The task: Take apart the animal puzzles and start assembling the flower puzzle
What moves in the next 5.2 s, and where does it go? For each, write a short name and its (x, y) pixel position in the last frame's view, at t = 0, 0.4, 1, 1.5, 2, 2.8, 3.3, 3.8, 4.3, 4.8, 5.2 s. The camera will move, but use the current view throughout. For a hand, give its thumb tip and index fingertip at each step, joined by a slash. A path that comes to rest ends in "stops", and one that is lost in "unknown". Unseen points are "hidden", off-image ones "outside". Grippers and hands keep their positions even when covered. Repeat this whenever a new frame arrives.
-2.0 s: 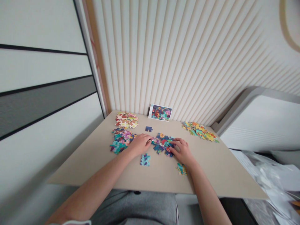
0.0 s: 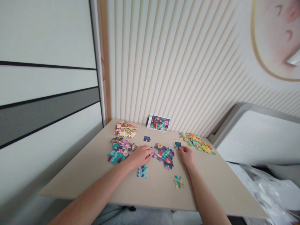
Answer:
pile of dark floral puzzle pieces: (164, 155) (164, 155) (161, 155) (161, 154) (183, 162) (197, 165) (202, 167) stops
pile of teal and pink puzzle pieces: (120, 150) (120, 150) (120, 150) (120, 150) (120, 150) (120, 149) (112, 144) (114, 148) stops
left hand: (151, 156)/(155, 154) (150, 157)/(153, 151) (151, 159)/(154, 151) (155, 162)/(160, 151) (152, 160)/(156, 158) (150, 156)/(153, 155) (130, 154)/(136, 149) (149, 161)/(150, 158) (147, 146)/(150, 142) (147, 146)/(151, 140) (147, 146)/(151, 140)
right hand: (179, 146)/(179, 147) (176, 145)/(178, 143) (166, 159)/(167, 150) (157, 162)/(156, 150) (183, 167)/(180, 158) (191, 174)/(187, 164) (193, 188)/(188, 174) (177, 167)/(170, 161) (174, 147)/(171, 145) stops

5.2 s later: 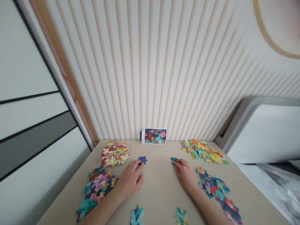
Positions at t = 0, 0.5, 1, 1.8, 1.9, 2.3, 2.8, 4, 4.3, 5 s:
pile of dark floral puzzle pieces: (216, 189) (216, 189) (216, 189) (216, 189) (216, 189) (216, 189) (216, 189) (216, 189) (216, 189) (211, 187)
turquoise leaf corner puzzle piece: (137, 216) (137, 216) (137, 216) (137, 216) (137, 216) (138, 215) (138, 216) (137, 219) (137, 221) (137, 224)
left hand: (141, 175)/(146, 164) (141, 175)/(145, 166) (141, 175)/(145, 166) (143, 179)/(147, 168) (143, 185)/(148, 175) outside/(141, 220) outside/(141, 220) outside/(138, 220) outside/(139, 219) outside/(139, 220)
right hand: (177, 166)/(171, 163) (177, 166)/(172, 164) (177, 166)/(172, 164) (180, 171)/(174, 166) (181, 176)/(174, 171) outside outside outside outside/(190, 224) (214, 202)/(217, 193)

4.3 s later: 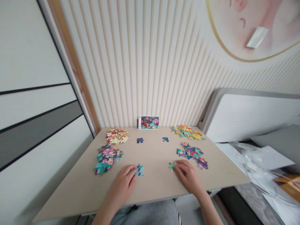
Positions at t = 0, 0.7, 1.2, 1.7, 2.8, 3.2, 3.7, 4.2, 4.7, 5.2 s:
right hand: (178, 168)/(175, 169) (191, 158)/(194, 154) (192, 160)/(193, 156) (191, 160)/(191, 155) (189, 159)/(191, 151) (189, 159)/(189, 152) (200, 163)/(204, 159) (200, 165)/(203, 158) (199, 164)/(203, 159) (201, 163)/(205, 158)

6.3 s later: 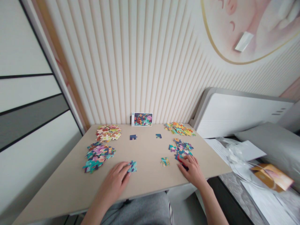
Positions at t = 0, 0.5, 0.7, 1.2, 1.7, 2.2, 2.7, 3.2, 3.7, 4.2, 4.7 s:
navy edge puzzle piece with red spot: hidden hidden hidden hidden (195, 149) (197, 147) (140, 145) (134, 143) (133, 145) (133, 142) (132, 142)
left hand: (129, 173)/(133, 166) (129, 173)/(133, 166) (129, 173)/(133, 166) (129, 173)/(133, 166) (129, 173)/(133, 166) (129, 174)/(133, 167) (126, 154)/(131, 147) (126, 143)/(132, 138) stops
right hand: (180, 165)/(178, 158) (186, 152)/(183, 146) (188, 150)/(186, 147) (202, 151)/(201, 148) (192, 149)/(196, 145) (192, 146)/(194, 142) (137, 150)/(134, 143) (137, 146)/(134, 141) (136, 147)/(132, 141) (134, 144)/(132, 142) (136, 143)/(132, 141)

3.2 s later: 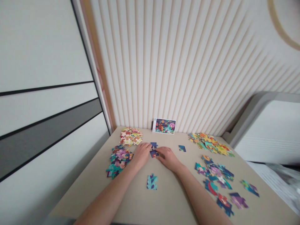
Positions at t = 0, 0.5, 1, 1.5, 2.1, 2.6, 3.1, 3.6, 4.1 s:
navy puzzle piece with orange flower: (225, 204) (225, 204) (225, 204) (225, 204) (224, 204) (224, 204) (223, 199) (154, 155) (152, 157)
right hand: (157, 157)/(155, 151) (156, 158)/(153, 150) (155, 155)/(153, 151) (157, 153)/(153, 150) (189, 146)/(184, 143) (227, 200)/(227, 194) (220, 195)/(219, 188) (154, 155)/(154, 154) (156, 164)/(153, 157)

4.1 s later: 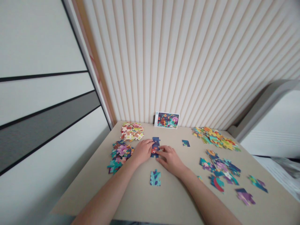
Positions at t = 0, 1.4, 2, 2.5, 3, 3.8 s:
red and teal edge puzzle piece: (217, 182) (217, 182) (217, 182) (217, 182) (217, 182) (159, 159)
right hand: (159, 159)/(156, 153) (161, 189)/(156, 171) (159, 182)/(154, 170) (159, 183)/(155, 169) (217, 184)/(217, 177) (162, 158)/(161, 156)

